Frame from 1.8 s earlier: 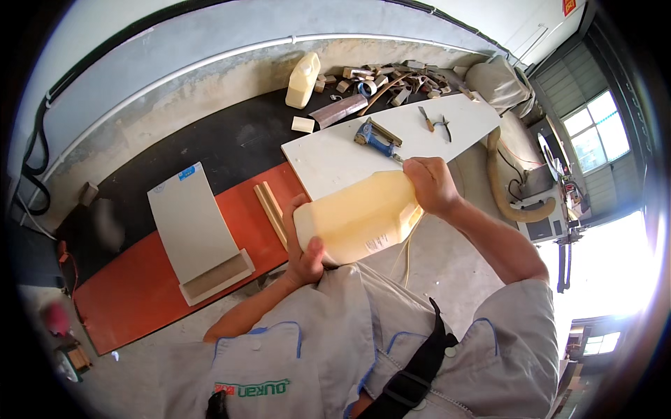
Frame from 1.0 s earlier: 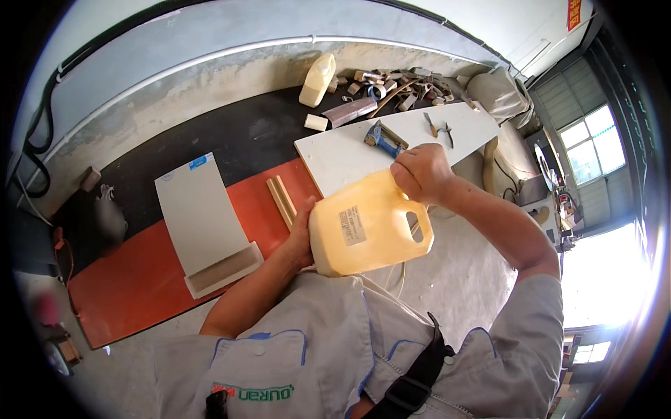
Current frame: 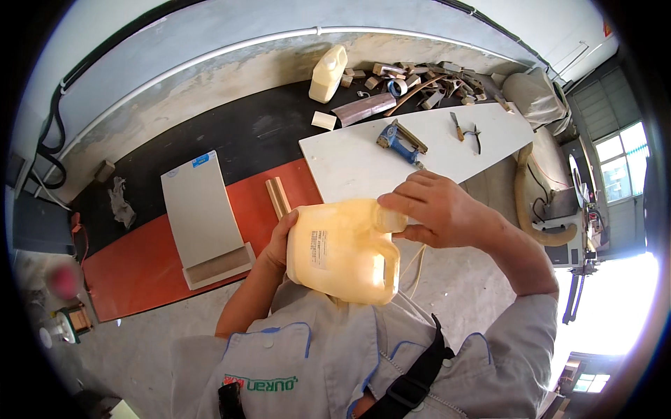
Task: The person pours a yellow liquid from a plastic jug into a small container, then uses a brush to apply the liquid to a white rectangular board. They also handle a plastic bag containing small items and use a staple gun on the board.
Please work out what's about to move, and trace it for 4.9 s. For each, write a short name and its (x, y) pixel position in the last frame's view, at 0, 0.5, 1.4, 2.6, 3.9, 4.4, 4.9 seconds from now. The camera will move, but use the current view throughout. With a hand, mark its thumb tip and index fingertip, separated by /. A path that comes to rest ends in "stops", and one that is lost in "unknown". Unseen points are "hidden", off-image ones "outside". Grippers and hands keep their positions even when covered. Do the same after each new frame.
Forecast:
yellow plastic glue jug: (342, 251) (335, 250) (331, 243) (313, 238) (329, 232) (365, 227) (377, 230)
white screw cap: (391, 219) (379, 223) (403, 196) (365, 185) stops
translucent inner plug: hidden hidden (377, 210) (384, 205) (393, 202) hidden hidden
left hand: (293, 211)/(323, 208) (294, 208)/(325, 210) (289, 204)/(324, 201) (250, 221)/(266, 190) (272, 212)/(292, 187) (363, 222)/(359, 190) (389, 218)/(386, 194)
right hand: (396, 239)/(383, 195) (391, 242)/(378, 215) (401, 207)/(396, 181) (378, 225)/(376, 213) (390, 216)/(389, 212) (375, 210)/(380, 205) (379, 210)/(382, 203)

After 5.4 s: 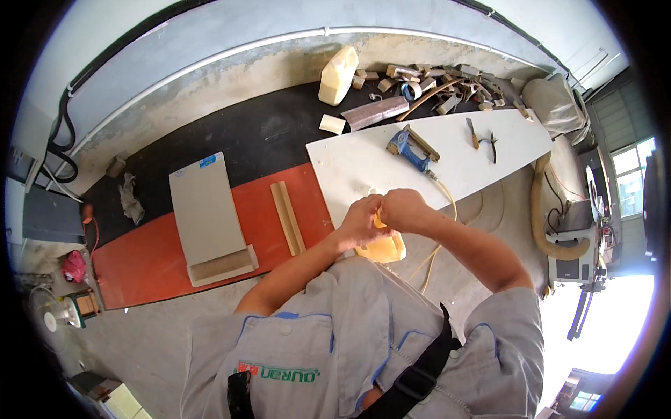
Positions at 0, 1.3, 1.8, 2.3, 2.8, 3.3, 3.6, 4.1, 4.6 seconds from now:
yellow plastic glue jug: (382, 241) (397, 233) (389, 233) (386, 245) (379, 246) (391, 151) (405, 164) (497, 89) (539, 119)
translucent inner plug: hidden hidden (418, 190) (388, 197) (394, 201) stops
left hand: (393, 230)/(390, 206) (406, 216)/(405, 199) (387, 220)/(389, 203) (379, 245)/(379, 213) (385, 250)/(379, 214) (334, 134)/(384, 13) unknown
right hand: (387, 218)/(389, 214) (403, 208)/(407, 207) (418, 187)/(414, 191) (384, 202)/(381, 200) (366, 262)/(385, 231) (408, 132)/(420, 76) (455, 96)/(440, 5) unknown

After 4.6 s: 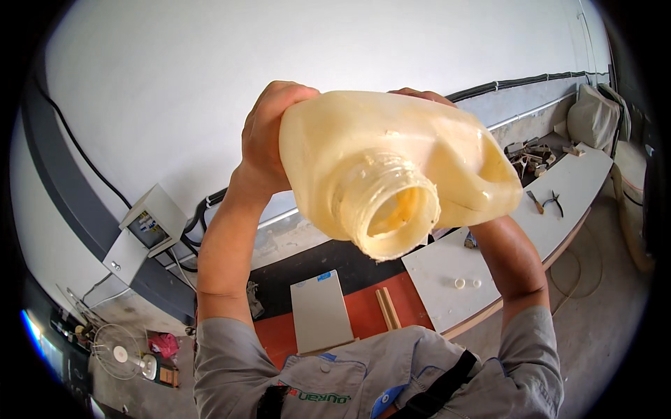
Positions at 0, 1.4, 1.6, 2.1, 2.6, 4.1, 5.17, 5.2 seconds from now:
yellow plastic glue jug: (394, 168) (394, 156) (395, 156) (388, 151) (388, 160) (385, 165) (363, 253) (374, 262)
left hand: (341, 130)/(322, 94) (345, 137)/(314, 72) (344, 136)/(315, 74) (337, 135)/(308, 74) (341, 141)/(317, 84) (331, 121)/(320, 76) (364, 275)/(332, 241) (369, 284)/(336, 252)
right hand: (399, 143)/(395, 92) (410, 140)/(396, 94) (410, 141)/(396, 95) (403, 140)/(389, 93) (395, 145)/(391, 94) (403, 103)/(384, 90) (381, 269)/(364, 223) (384, 277)/(364, 235)

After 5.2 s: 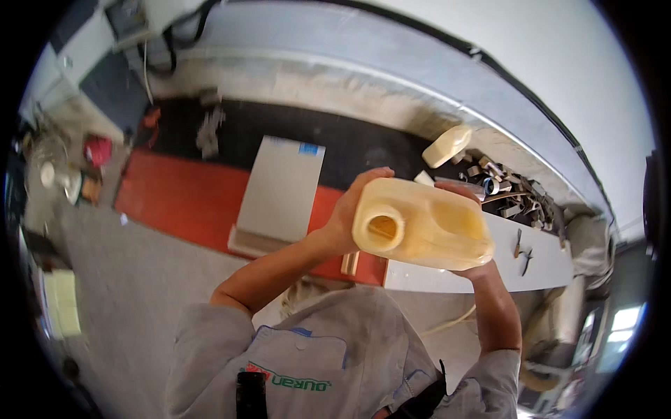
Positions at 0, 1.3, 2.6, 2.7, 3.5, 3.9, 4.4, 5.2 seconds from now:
yellow plastic glue jug: (423, 224) (343, 272) (335, 266) (336, 265) (325, 259) (315, 255) (317, 270) (295, 272)
left hand: (395, 237)/(383, 172) (339, 292)/(333, 268) (332, 288)/(331, 267) (335, 293)/(338, 274) (318, 295)/(334, 279) (272, 289)/(279, 288) (146, 294)/(159, 308) (283, 283)/(308, 281)
right hand: (420, 247)/(442, 192) (346, 288)/(341, 251) (336, 285)/(324, 248) (335, 284)/(315, 251) (317, 267)/(330, 238) (314, 259)/(329, 234) (321, 281)/(334, 246) (286, 268)/(306, 255)

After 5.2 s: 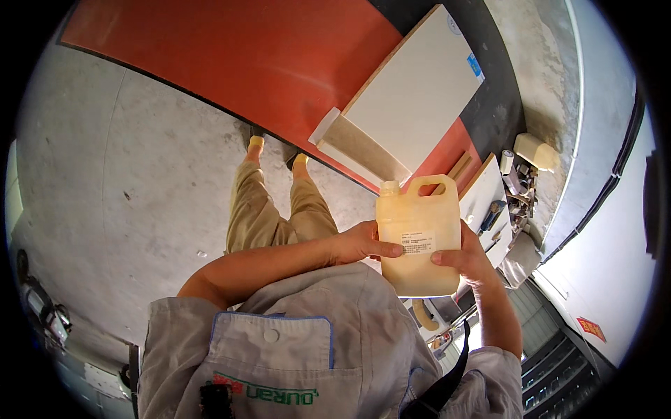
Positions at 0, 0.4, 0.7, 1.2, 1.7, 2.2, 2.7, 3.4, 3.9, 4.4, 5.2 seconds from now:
yellow plastic glue jug: (418, 237) (421, 237) (421, 236) (420, 235) (418, 235) (420, 231) (424, 231) (441, 243) (424, 217) stops
left hand: (402, 249)/(410, 234) (406, 245)/(411, 233) (405, 245)/(411, 229) (406, 244)/(414, 223) (403, 246)/(409, 224) (405, 240)/(413, 229) (403, 262)/(417, 229) (418, 255)/(423, 210) (409, 230)/(424, 217) (409, 224)/(426, 210) (409, 228)/(424, 209)
right hand: (436, 255)/(434, 217) (439, 253)/(432, 219) (440, 251)/(432, 217) (439, 251)/(435, 214) (435, 251)/(433, 218) (435, 246)/(432, 216) (437, 267)/(455, 220) (443, 257)/(451, 229) (441, 225)/(446, 187) (442, 220)/(444, 182) (441, 221)/(445, 181)

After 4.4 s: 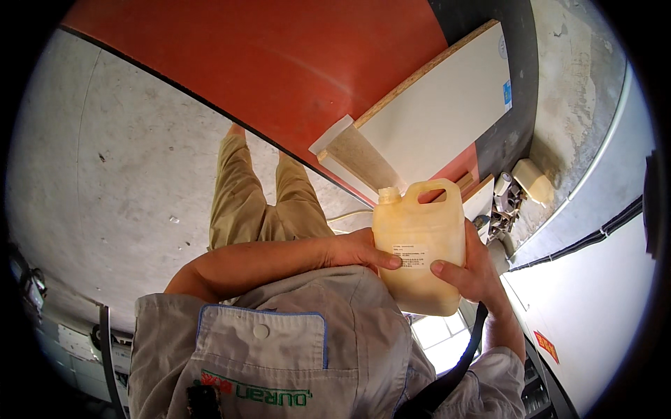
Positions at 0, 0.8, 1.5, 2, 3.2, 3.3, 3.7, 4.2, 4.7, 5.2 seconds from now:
yellow plastic glue jug: (418, 248) (418, 248) (416, 247) (416, 245) (413, 244) (413, 244) (411, 243) (407, 237) (378, 238) (345, 232)
left hand: (406, 265)/(421, 239) (404, 265)/(418, 235) (401, 261)/(411, 237) (402, 260)/(414, 235) (398, 255)/(404, 224) (398, 255)/(405, 224) (397, 255)/(404, 225) (388, 260)/(393, 215) (360, 266)/(352, 210) (334, 262)/(351, 211)
right hand: (439, 263)/(447, 216) (437, 263)/(448, 214) (436, 260)/(444, 216) (436, 259)/(443, 215) (431, 259)/(438, 220) (431, 258)/(438, 220) (429, 258)/(437, 218) (409, 274)/(429, 225) (366, 272)/(375, 235) (318, 262)/(326, 207)

